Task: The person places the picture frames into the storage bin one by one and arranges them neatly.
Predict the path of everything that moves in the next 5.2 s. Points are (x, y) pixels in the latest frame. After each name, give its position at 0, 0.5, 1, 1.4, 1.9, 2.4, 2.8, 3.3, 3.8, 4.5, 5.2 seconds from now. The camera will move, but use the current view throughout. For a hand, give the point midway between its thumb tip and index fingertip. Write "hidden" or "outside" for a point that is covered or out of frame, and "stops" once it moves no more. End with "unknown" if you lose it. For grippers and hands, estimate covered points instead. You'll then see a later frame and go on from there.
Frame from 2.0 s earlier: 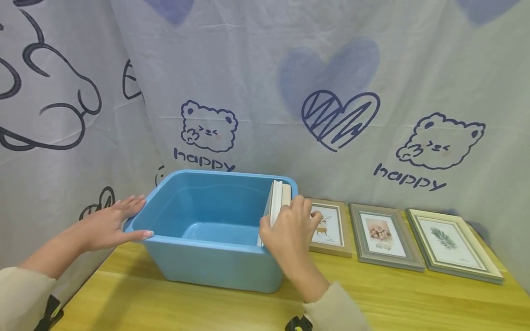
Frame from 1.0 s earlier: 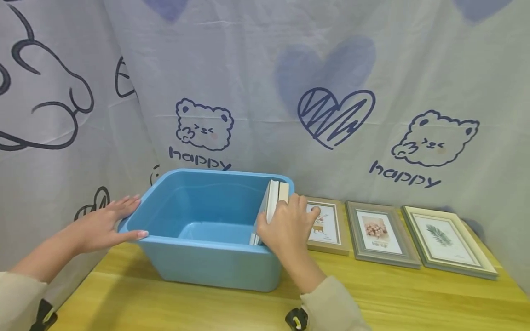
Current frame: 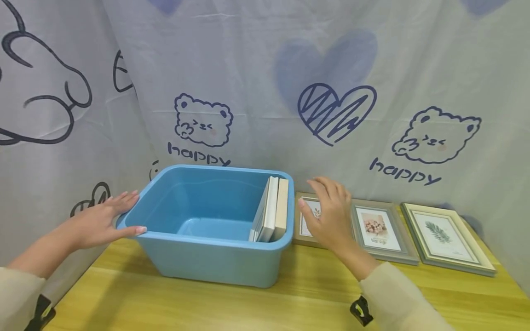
light brown wooden picture frame: (311, 219) (311, 219) (311, 219) (311, 219) (311, 219) (319, 219) (317, 222) (317, 226) (317, 232) (318, 239) (317, 247)
right hand: (300, 190) (316, 209) (317, 233) (319, 247) (318, 248) (317, 249) (316, 253) (317, 256) (319, 262) (320, 273) (321, 284)

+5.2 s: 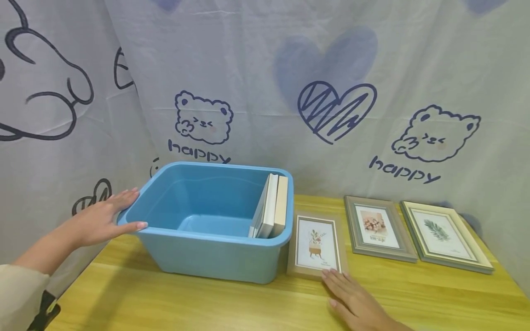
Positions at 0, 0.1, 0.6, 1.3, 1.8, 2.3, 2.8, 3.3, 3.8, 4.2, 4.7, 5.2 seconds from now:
light brown wooden picture frame: (316, 245) (316, 245) (316, 252) (314, 261) (313, 265) (313, 266) (313, 266) (313, 266) (313, 266) (313, 267) (313, 266) (317, 259)
right hand: (320, 281) (320, 282) (321, 290) (316, 305) (315, 312) (317, 281) (324, 229) (322, 229) (320, 232) (320, 234) (322, 233) (331, 227)

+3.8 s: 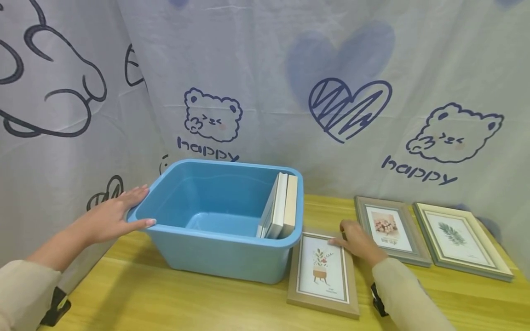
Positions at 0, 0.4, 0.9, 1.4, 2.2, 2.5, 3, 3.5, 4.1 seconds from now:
light brown wooden picture frame: (322, 268) (322, 269) (321, 267) (326, 261) (339, 253) (344, 248) (350, 244) (361, 236) (352, 223)
right hand: (329, 233) (329, 235) (331, 233) (340, 228) (364, 223) (368, 219) (371, 215) (364, 207) (363, 194)

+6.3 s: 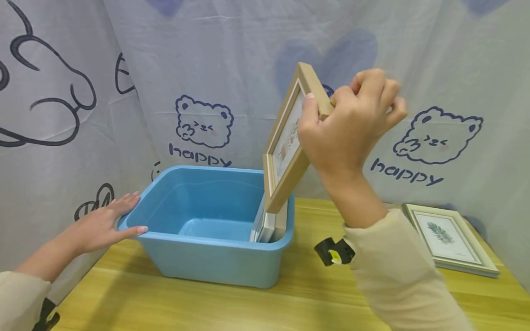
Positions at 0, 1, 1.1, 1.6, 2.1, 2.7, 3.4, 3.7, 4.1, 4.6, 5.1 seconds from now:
light brown wooden picture frame: (291, 140) (248, 175) (248, 179) (252, 196) (252, 205) (257, 208) (256, 210) stops
right hand: (318, 104) (265, 143) (265, 148) (267, 166) (264, 180) (261, 201) (259, 205) (259, 205) (259, 206) (255, 210) (251, 212)

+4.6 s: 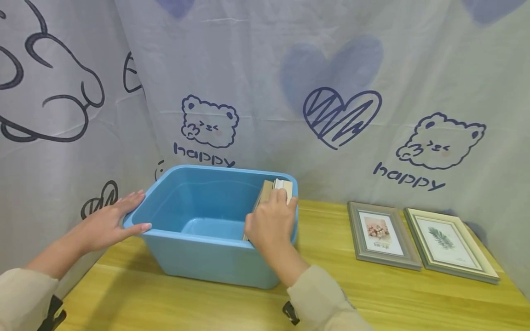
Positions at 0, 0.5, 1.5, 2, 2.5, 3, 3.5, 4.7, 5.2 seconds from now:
gray picture frame with pink flower print: (381, 234) (381, 234) (381, 234) (381, 234) (381, 234) (381, 234) (380, 234) (374, 239) (367, 243)
right hand: (260, 211) (256, 213) (315, 211) (344, 234) (351, 251) (362, 255) (365, 258) (355, 264) (345, 271)

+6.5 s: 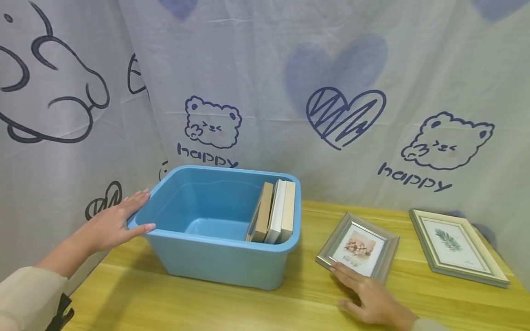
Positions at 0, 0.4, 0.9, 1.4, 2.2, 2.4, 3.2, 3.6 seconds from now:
gray picture frame with pink flower print: (359, 250) (354, 250) (351, 252) stops
right hand: (327, 279) (319, 277) (309, 272) (300, 264) (336, 235) (352, 230) (375, 237) (376, 246)

